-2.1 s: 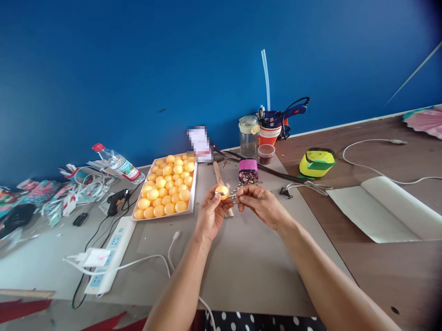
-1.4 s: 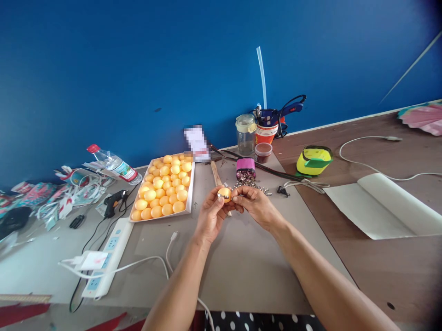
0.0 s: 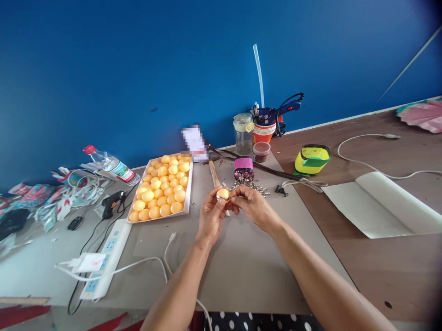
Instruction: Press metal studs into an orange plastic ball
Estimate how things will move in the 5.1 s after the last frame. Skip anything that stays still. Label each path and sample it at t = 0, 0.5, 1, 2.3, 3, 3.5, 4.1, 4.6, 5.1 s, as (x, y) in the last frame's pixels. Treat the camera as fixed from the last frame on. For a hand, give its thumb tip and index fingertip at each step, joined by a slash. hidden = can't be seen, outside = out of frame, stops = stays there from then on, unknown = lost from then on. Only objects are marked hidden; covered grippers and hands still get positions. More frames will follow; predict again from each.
left hand: (225, 199)/(223, 189) (222, 197)/(221, 188) (215, 194)/(216, 187) (218, 197)/(220, 188) (221, 199)/(222, 188) (225, 200)/(224, 189) (215, 195)/(217, 186) stops
right hand: (231, 198)/(233, 199) (234, 192)/(236, 194) (241, 198)/(239, 201) (228, 197)/(231, 199) (228, 197)/(232, 200) (228, 196)/(234, 198) (240, 199)/(238, 202) (236, 199)/(234, 202) (242, 197)/(238, 196)

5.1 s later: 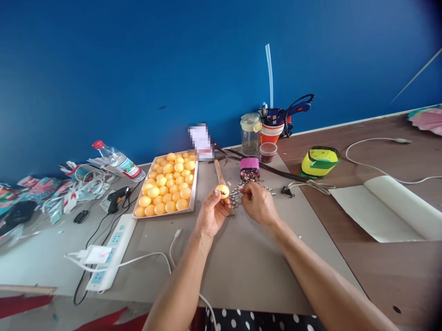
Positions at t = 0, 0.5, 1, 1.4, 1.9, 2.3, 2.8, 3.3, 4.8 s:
left hand: (221, 193)/(223, 184) (222, 193)/(223, 185) (223, 194)/(224, 185) (226, 195)/(226, 185) (227, 194)/(227, 186) (229, 195)/(229, 186) (233, 197)/(231, 187) (219, 191)/(221, 186) (222, 193)/(226, 187)
right hand: (248, 196)/(244, 195) (239, 190)/(240, 192) (233, 196)/(237, 199) (233, 195)/(236, 198) (233, 195)/(236, 199) (234, 196)/(237, 199) (235, 195)/(241, 196) (243, 198)/(240, 197) (236, 194)/(238, 196)

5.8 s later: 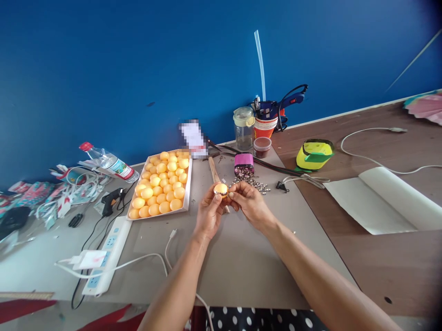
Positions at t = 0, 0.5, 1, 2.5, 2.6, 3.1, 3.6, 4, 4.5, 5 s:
right hand: (228, 193)/(232, 194) (231, 188)/(234, 192) (245, 192)/(242, 191) (230, 193)/(231, 193) stops

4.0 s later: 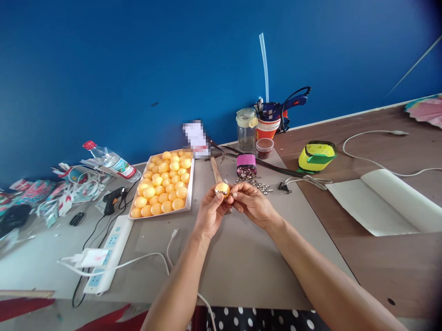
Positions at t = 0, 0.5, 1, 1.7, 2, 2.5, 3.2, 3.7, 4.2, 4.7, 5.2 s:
right hand: (233, 194)/(234, 194) (232, 194)/(234, 196) (232, 194)/(233, 196) (231, 194)/(234, 195) (231, 194)/(236, 194) (236, 191)/(236, 190) (243, 191)/(240, 192) (232, 194)/(232, 191) stops

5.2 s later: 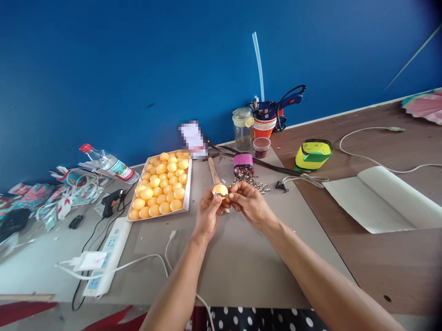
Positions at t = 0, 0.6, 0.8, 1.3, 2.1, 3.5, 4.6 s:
orange plastic ball: (220, 191) (214, 188) (214, 189) (214, 189) (212, 188) (197, 192) (195, 192)
small wooden-handled hammer: (215, 175) (215, 175) (215, 175) (215, 175) (215, 175) (224, 178) (213, 194)
left hand: (220, 195)/(221, 187) (212, 191)/(218, 189) (212, 191)/(219, 188) (210, 190)/(216, 187) (208, 189)/(212, 181) (190, 188)/(197, 185) (192, 188)/(194, 188)
right hand: (228, 194)/(235, 194) (232, 191)/(232, 192) (239, 196)/(236, 191) (237, 189)/(233, 191) (240, 187)/(233, 187) (237, 192)/(235, 184) (221, 208)/(222, 207)

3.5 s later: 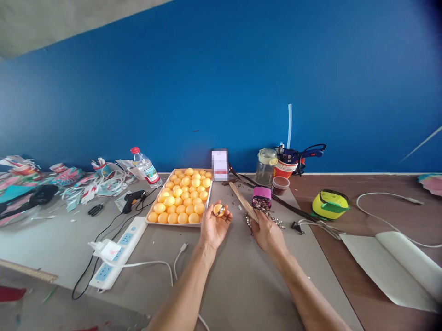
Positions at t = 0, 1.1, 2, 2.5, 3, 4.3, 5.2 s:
small wooden-handled hammer: (244, 203) (236, 214) (236, 216) (237, 216) (249, 223) (240, 218) (240, 218)
right hand: (255, 220)/(252, 212) (243, 229)/(241, 230) (243, 231)/(247, 240) (244, 229)/(245, 238) (248, 224)/(243, 227) (242, 232)/(243, 232) (243, 230)/(243, 228)

